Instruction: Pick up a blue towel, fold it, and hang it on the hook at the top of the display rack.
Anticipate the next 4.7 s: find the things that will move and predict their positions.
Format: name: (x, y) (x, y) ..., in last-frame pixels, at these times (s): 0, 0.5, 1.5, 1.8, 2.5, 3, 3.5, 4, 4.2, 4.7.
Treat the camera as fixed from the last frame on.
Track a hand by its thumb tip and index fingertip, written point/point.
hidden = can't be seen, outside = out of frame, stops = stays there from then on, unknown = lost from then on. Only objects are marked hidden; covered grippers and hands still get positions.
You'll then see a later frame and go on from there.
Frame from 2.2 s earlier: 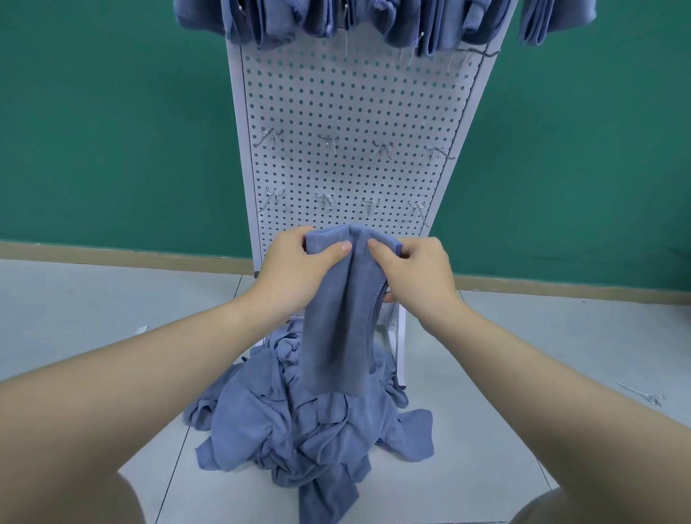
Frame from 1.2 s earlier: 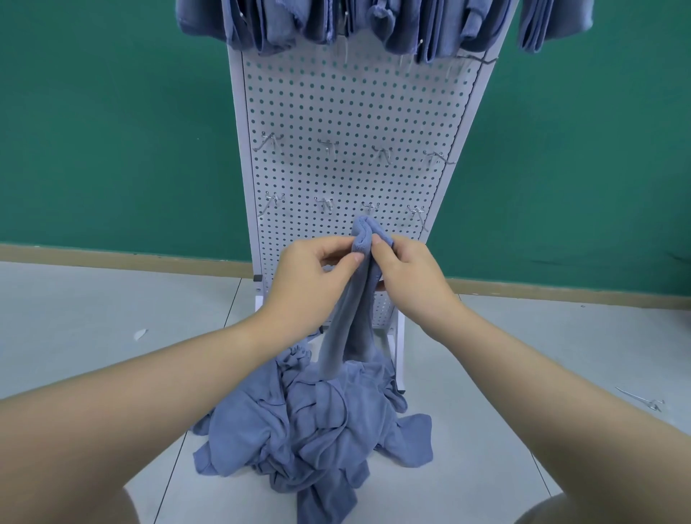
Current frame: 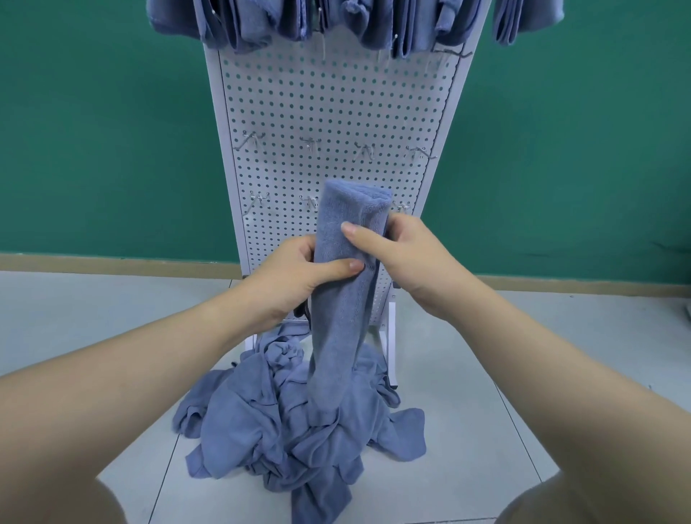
blue towel: (345, 290) (359, 262) (366, 257) (338, 258) (322, 272) (287, 250) (287, 258) (305, 252) (319, 253) (306, 223)
left hand: (359, 266)/(358, 258) (388, 301)/(372, 282) (372, 326)/(348, 293) (348, 270)/(349, 270) (331, 291)/(334, 279) (297, 240)/(315, 227) (301, 238)/(324, 229) (307, 213)/(300, 204) (299, 213)/(319, 199) (302, 222)/(311, 195)
right hand: (346, 226)/(342, 235) (371, 176)/(360, 183) (395, 172)/(375, 181) (368, 180)/(348, 184) (386, 203)/(382, 214) (379, 215)/(385, 183) (333, 242)/(326, 181) (339, 217)/(330, 175) (341, 210)/(338, 175) (316, 213)/(330, 231)

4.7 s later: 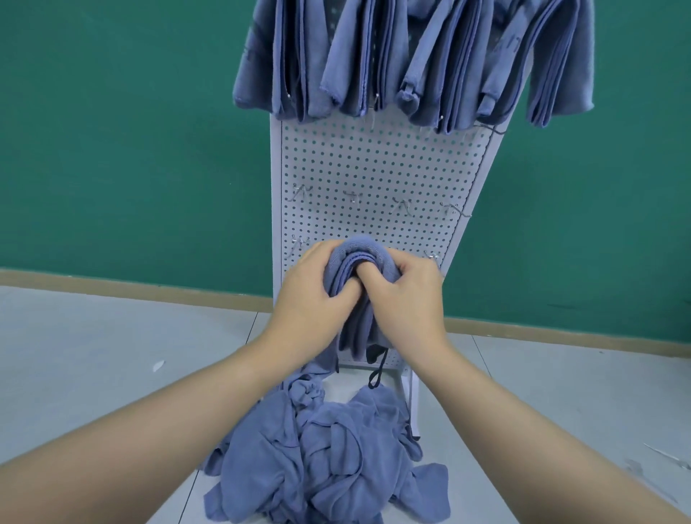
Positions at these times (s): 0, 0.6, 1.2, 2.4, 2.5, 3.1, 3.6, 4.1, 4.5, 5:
blue towel: (354, 276) (321, 198) (272, 85) (284, 120) (283, 117) (290, 134) (292, 147) stops
blue towel: hidden hidden hidden hidden hidden hidden hidden (336, 451) (357, 429) (373, 330)
left hand: (354, 277)/(365, 253) (316, 204)/(331, 182) (274, 87)/(269, 55) (286, 121)/(297, 105) (289, 144)/(298, 123) (271, 210)/(278, 194) (260, 368)/(268, 349) (333, 436)/(334, 412) (360, 395)/(354, 391) (377, 320)/(370, 298)
right hand: (368, 269)/(385, 289) (349, 200)/(326, 197) (306, 75)/(300, 86) (310, 122)/(297, 119) (311, 137)/(302, 131) (311, 193)/(308, 206) (329, 359)/(331, 349) (348, 439)/(358, 419) (363, 387)/(366, 389) (403, 273)/(395, 276)

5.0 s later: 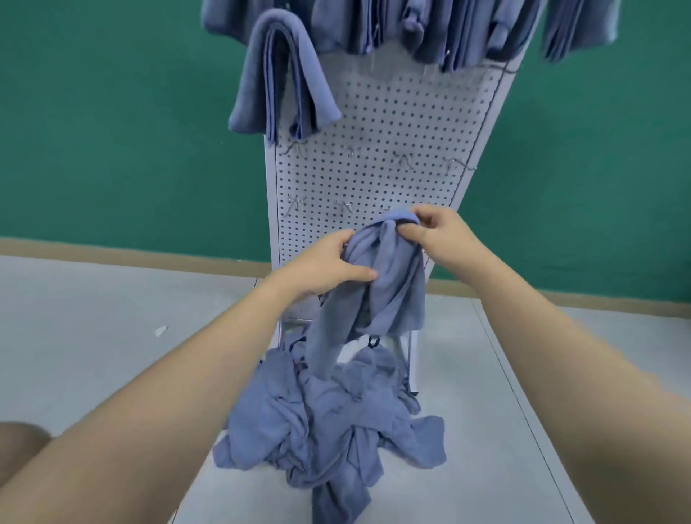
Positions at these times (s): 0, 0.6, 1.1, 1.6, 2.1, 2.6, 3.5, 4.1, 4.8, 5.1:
blue towel: (373, 286) (354, 313) (341, 333) (348, 357) (347, 327) (319, 304) (314, 313) (337, 311) (358, 305) (352, 299)
left hand: (376, 276)/(370, 255) (316, 254)/(304, 264) (316, 312)/(298, 299) (360, 356)/(347, 325) (356, 305)/(354, 288) (336, 251)/(337, 239) (338, 269)/(330, 265) (352, 256)/(350, 254) (322, 238)/(317, 263) (292, 228)/(273, 259)
right hand: (403, 227)/(395, 231) (417, 252)/(418, 267) (389, 263)/(387, 276) (381, 275)/(366, 277) (378, 282)/(375, 277) (343, 324)/(357, 317) (367, 266)/(366, 280) (355, 272)/(372, 281) (427, 225)/(420, 239) (455, 234)/(447, 253)

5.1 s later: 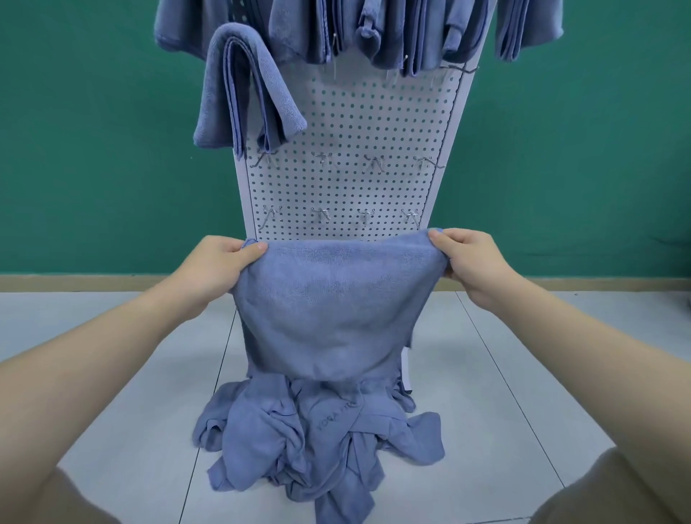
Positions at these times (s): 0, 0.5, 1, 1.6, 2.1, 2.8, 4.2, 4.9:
blue towel: (335, 306) (329, 297) (334, 293) (346, 290) (351, 280) (353, 275) (335, 352) (344, 351)
left hand: (268, 240)/(251, 273) (251, 223)/(265, 238) (236, 221)/(249, 233) (260, 236)/(268, 230) (265, 225)/(272, 221) (258, 206)/(265, 212) (312, 269)/(306, 275) (343, 283)/(361, 279)
right hand: (431, 232)/(425, 251) (420, 247)/(410, 243) (429, 221)/(426, 242) (434, 227)/(437, 249) (444, 204)/(442, 226) (452, 209)/(438, 215) (358, 276)/(357, 289) (350, 270)/(353, 294)

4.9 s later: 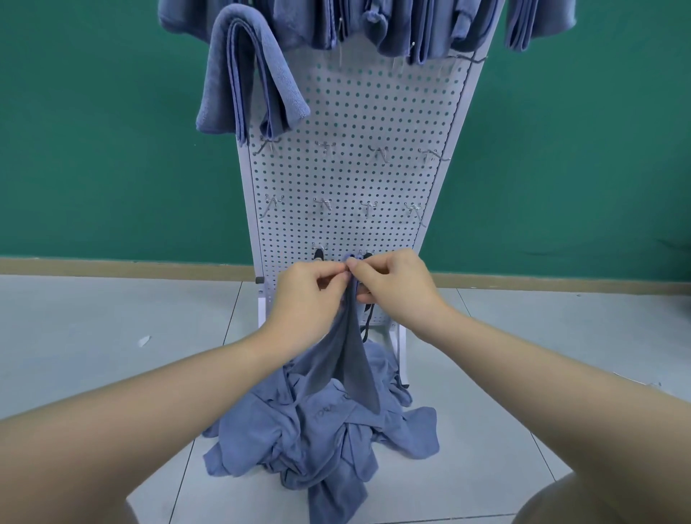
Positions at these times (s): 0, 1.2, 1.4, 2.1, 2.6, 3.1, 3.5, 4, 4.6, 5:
blue towel: (341, 340) (348, 308) (345, 296) (347, 294) (361, 291) (364, 303) (358, 304) (331, 293) (359, 292) (355, 292)
left hand: (342, 273)/(360, 269) (316, 268)/(299, 268) (317, 249)/(306, 257) (290, 198)/(305, 207) (351, 248)/(343, 247) (340, 227)/(325, 247) (358, 233)/(325, 251) (326, 224)/(323, 231) (354, 241)/(353, 258) (360, 240)/(370, 229)
right hand: (350, 260)/(352, 284) (393, 251)/(391, 267) (395, 236)/(385, 248) (369, 215)/(358, 236) (374, 223)/(374, 231) (363, 221)/(382, 254) (364, 226)/(390, 255) (352, 235)/(369, 269) (367, 221)/(353, 239) (368, 211)/(350, 226)

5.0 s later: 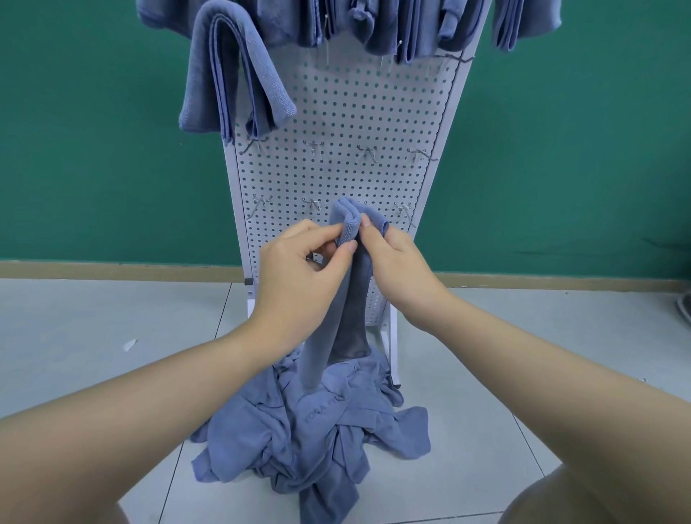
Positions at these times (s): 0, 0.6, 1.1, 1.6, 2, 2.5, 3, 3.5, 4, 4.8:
blue towel: (343, 294) (349, 302) (348, 292) (352, 280) (366, 270) (367, 262) (392, 220) (366, 231) (385, 226) (350, 258)
left hand: (347, 241)/(357, 230) (340, 241)/(361, 244) (345, 226)/(330, 217) (360, 258)/(363, 247) (381, 279)/(375, 263) (375, 285)/(371, 273) (384, 304)/(370, 300) (369, 270)/(355, 257) (378, 304)/(371, 297) (350, 268)/(356, 259)
right hand: (356, 212)/(338, 227) (358, 211)/(352, 261) (354, 213)/(343, 239) (359, 201)/(346, 213) (369, 197)/(362, 210) (366, 209)/(360, 212) (413, 153)/(399, 156) (376, 179)/(356, 185) (414, 156)/(386, 159) (377, 198)/(366, 204)

